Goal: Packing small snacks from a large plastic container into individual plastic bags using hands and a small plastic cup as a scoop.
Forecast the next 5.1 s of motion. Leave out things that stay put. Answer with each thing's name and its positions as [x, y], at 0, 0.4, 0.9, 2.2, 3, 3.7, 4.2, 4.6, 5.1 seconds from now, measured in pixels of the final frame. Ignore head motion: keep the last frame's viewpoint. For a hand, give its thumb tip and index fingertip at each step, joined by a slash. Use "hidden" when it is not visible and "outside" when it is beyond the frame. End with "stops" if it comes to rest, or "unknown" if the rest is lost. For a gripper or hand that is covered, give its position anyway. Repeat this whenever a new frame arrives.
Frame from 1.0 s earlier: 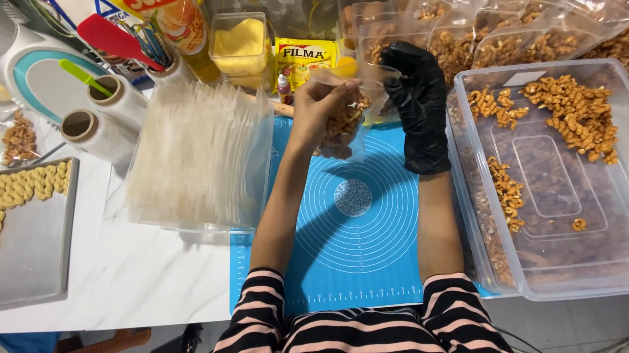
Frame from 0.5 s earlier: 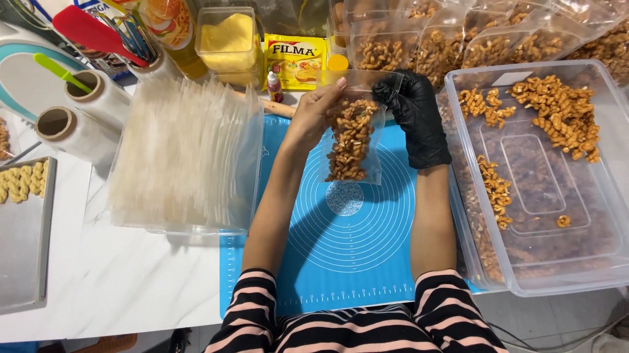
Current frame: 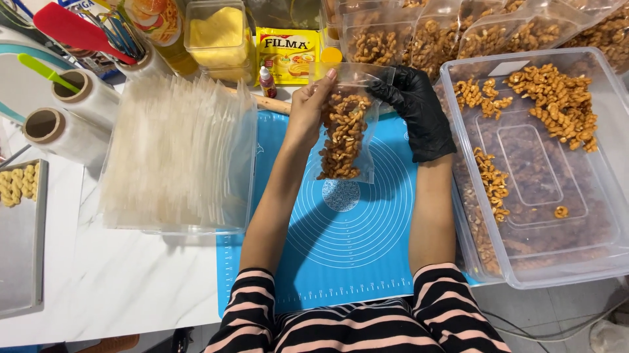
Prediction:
left hand: [335, 69]/[339, 93] [331, 74]/[331, 97] [344, 79]/[348, 95] [348, 89]/[348, 91] [328, 77]/[337, 85] [342, 84]/[346, 90] [340, 84]/[338, 92] [333, 80]/[333, 87] [327, 76]/[333, 79]
right hand: [373, 74]/[370, 76] [364, 86]/[360, 90] [366, 85]/[361, 83] [351, 87]/[352, 90] [371, 85]/[364, 76] [363, 89]/[359, 88] [364, 89]/[366, 85] [365, 86]/[366, 87] [372, 83]/[374, 85]

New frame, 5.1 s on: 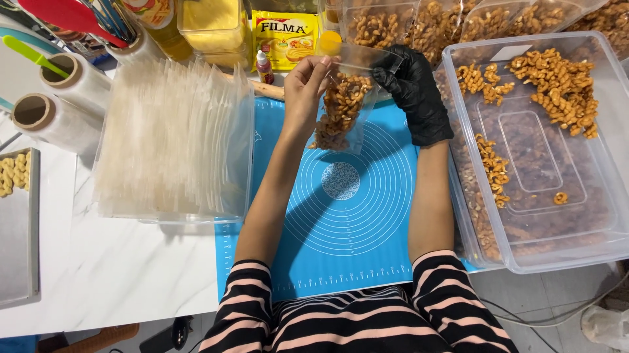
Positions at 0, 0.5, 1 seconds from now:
left hand: [326, 61]/[332, 64] [315, 58]/[323, 65] [328, 75]/[328, 79]

